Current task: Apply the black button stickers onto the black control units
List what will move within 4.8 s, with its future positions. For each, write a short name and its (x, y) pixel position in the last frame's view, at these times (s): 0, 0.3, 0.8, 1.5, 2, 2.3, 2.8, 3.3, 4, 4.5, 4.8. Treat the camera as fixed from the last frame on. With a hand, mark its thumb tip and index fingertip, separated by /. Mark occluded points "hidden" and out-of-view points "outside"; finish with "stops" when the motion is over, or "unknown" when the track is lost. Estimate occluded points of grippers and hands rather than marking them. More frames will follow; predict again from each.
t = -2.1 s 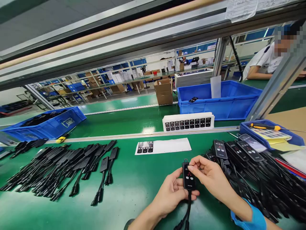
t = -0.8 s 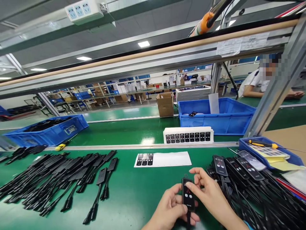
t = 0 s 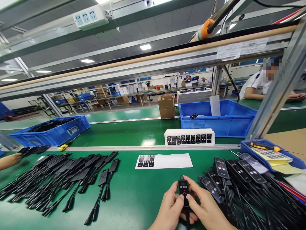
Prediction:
black control unit with cables: (184, 192) (183, 187) (234, 161) hidden hidden hidden hidden hidden hidden hidden hidden
black button sticker: (184, 190) (183, 187) (234, 160) hidden hidden hidden hidden hidden hidden hidden hidden
black control unit with cables: (114, 165) (114, 165) (114, 165) (114, 165) (114, 165) (114, 165) (155, 166) (174, 179) (190, 195) stops
black button sticker: (152, 161) (152, 161) (152, 161) (153, 164) (152, 162) (170, 179) (187, 191) (192, 186) (191, 194) stops
left hand: (187, 192)/(188, 183) (181, 186)/(182, 177) (176, 181)/(172, 164) (180, 185)/(174, 166) unknown
right hand: (187, 192)/(180, 176) (185, 199)/(181, 172) (238, 163)/(234, 152) (152, 157)/(154, 157) (162, 156)/(161, 158) (182, 172)/(181, 175) (195, 182)/(194, 186) (201, 177)/(199, 182) (191, 181)/(196, 184) (189, 182)/(194, 186) (189, 183)/(194, 187)

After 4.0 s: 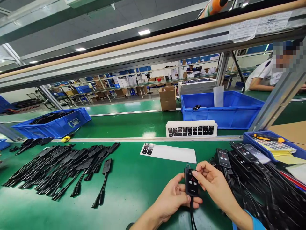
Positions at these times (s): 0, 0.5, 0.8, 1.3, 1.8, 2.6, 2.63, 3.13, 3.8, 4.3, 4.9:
black control unit with cables: (191, 183) (192, 183) (193, 183) (192, 183) (190, 183) (187, 182) (187, 182) (213, 156) hidden hidden hidden
black button sticker: (193, 182) (193, 182) (194, 183) (193, 183) (190, 182) (187, 180) (187, 180) (213, 155) hidden hidden hidden
black control unit with cables: (107, 167) (107, 167) (107, 167) (107, 167) (107, 167) (107, 167) (107, 167) (107, 167) (107, 167) (107, 167) (158, 158)
black button sticker: (150, 149) (150, 149) (150, 149) (150, 149) (150, 149) (150, 149) (150, 149) (150, 149) (152, 157) (161, 163) (188, 171)
left hand: (194, 202)/(194, 179) (198, 199)/(195, 179) (199, 197)/(194, 179) (199, 197)/(192, 178) (192, 195)/(193, 178) (190, 179)/(188, 174) (190, 179)/(188, 174) (179, 173)/(176, 159) (181, 176)/(174, 157) (136, 155)/(131, 145) (161, 158)/(159, 151)
right hand: (193, 170)/(197, 173) (191, 171)/(195, 175) (190, 172)/(195, 176) (191, 171)/(195, 175) (189, 177)/(188, 166) (191, 181)/(184, 163) (191, 181)/(184, 163) (212, 161)/(209, 149) (149, 150)/(152, 151) (163, 161)/(165, 161) (194, 168)/(194, 166)

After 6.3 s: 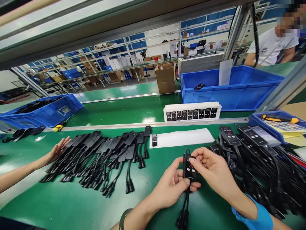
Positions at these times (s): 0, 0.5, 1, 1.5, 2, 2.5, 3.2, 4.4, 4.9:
black control unit with cables: (189, 167) (189, 168) (183, 166) (183, 166) (226, 132) hidden hidden hidden hidden
black button sticker: (191, 167) (190, 168) (183, 166) (185, 166) (234, 133) hidden hidden hidden hidden
black control unit with cables: (148, 131) (148, 131) (148, 131) (148, 131) (148, 131) (148, 131) (148, 131) (165, 158) (185, 169)
black button sticker: (154, 141) (154, 141) (154, 141) (154, 141) (154, 141) (154, 141) (169, 152) (194, 198) (202, 175)
white sticker backing sheet: (182, 138) (182, 138) (182, 138) (182, 138) (182, 138) (190, 137) (191, 142) (196, 147) (196, 147)
left hand: (197, 179)/(190, 162) (195, 180)/(190, 165) (182, 161)/(184, 158) (187, 166)/(186, 159) (185, 167)/(188, 158) (165, 160)/(166, 142) (160, 156)/(157, 136) (167, 159)/(162, 148) (192, 175)/(186, 160)
right hand: (190, 159)/(192, 160) (189, 158)/(192, 152) (183, 176)/(181, 147) (187, 166)/(181, 148) (225, 139)/(223, 125) (170, 137)/(169, 135) (170, 145)/(169, 141) (193, 165)/(194, 167) (199, 155)/(199, 159)

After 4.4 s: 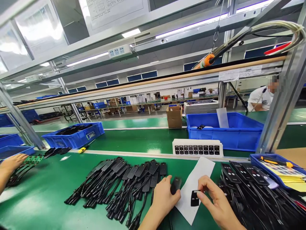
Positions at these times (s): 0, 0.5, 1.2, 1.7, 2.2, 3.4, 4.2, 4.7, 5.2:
black control unit with cables: (175, 186) (190, 194) (198, 200) (198, 201) (196, 201) (218, 165) hidden hidden hidden
black button sticker: (195, 198) (201, 194) (199, 198) (200, 200) (197, 200) (219, 164) hidden hidden hidden
white sticker backing sheet: (196, 188) (196, 188) (196, 188) (196, 188) (196, 188) (196, 185) (186, 184) (212, 114) (227, 126)
left hand: (177, 191)/(172, 179) (199, 203)/(194, 192) (205, 215)/(200, 197) (207, 215)/(202, 199) (198, 202)/(197, 198) (186, 208)/(189, 184) (173, 184)/(174, 173) (174, 182)/(171, 169) (189, 196)/(190, 180)
right hand: (198, 191)/(200, 195) (203, 183)/(205, 189) (197, 189)/(201, 193) (197, 191)/(201, 194) (195, 195)/(194, 183) (223, 175)/(216, 161) (190, 207)/(185, 192) (209, 118)/(208, 118) (215, 220)/(202, 197)

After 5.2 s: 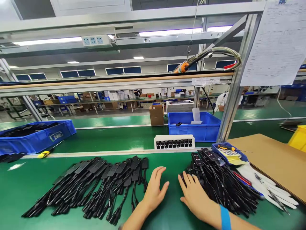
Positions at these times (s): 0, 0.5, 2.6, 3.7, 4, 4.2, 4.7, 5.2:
black control unit with cables: (184, 182) (184, 216) outside outside outside outside outside outside
black control unit with cables: hidden (184, 195) outside outside outside outside outside outside
black control unit with cables: hidden (187, 184) (187, 184) outside outside (173, 228) (177, 229) (177, 229)
black control unit with cables: hidden hidden hidden (191, 176) (181, 209) (175, 222) (177, 223) (178, 222)
black control unit with cables: hidden hidden hidden hidden (184, 190) (184, 190) (183, 192) (176, 217)
left hand: (166, 182)/(167, 169) (182, 225)/(183, 206) outside outside outside/(170, 229) outside/(166, 214) outside/(176, 215) outside/(179, 217)
right hand: (184, 197)/(176, 182) (197, 196)/(194, 176) (193, 200)/(186, 184) (200, 189)/(190, 174) (197, 212)/(178, 206) outside/(174, 223) (194, 197)/(192, 201) (190, 188)/(193, 190)

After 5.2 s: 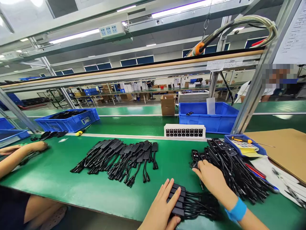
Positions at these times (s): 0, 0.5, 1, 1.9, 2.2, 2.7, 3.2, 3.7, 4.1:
black control unit with cables: (196, 158) (179, 181) (180, 184) (180, 183) (178, 182) stops
black control unit with cables: hidden (200, 162) (200, 161) (178, 178) stops
left hand: (173, 219)/(181, 189) (173, 221)/(181, 189) (174, 223)/(183, 188) (177, 224)/(179, 184) (179, 228)/(168, 175) (180, 226)/(170, 177) stops
right hand: (195, 170)/(197, 172) (196, 185)/(193, 188) (208, 165)/(213, 169) (189, 189)/(182, 175) (187, 193)/(181, 180) (184, 194)/(179, 181) (186, 184)/(181, 181) (186, 185)/(183, 183) (185, 192)/(182, 183)

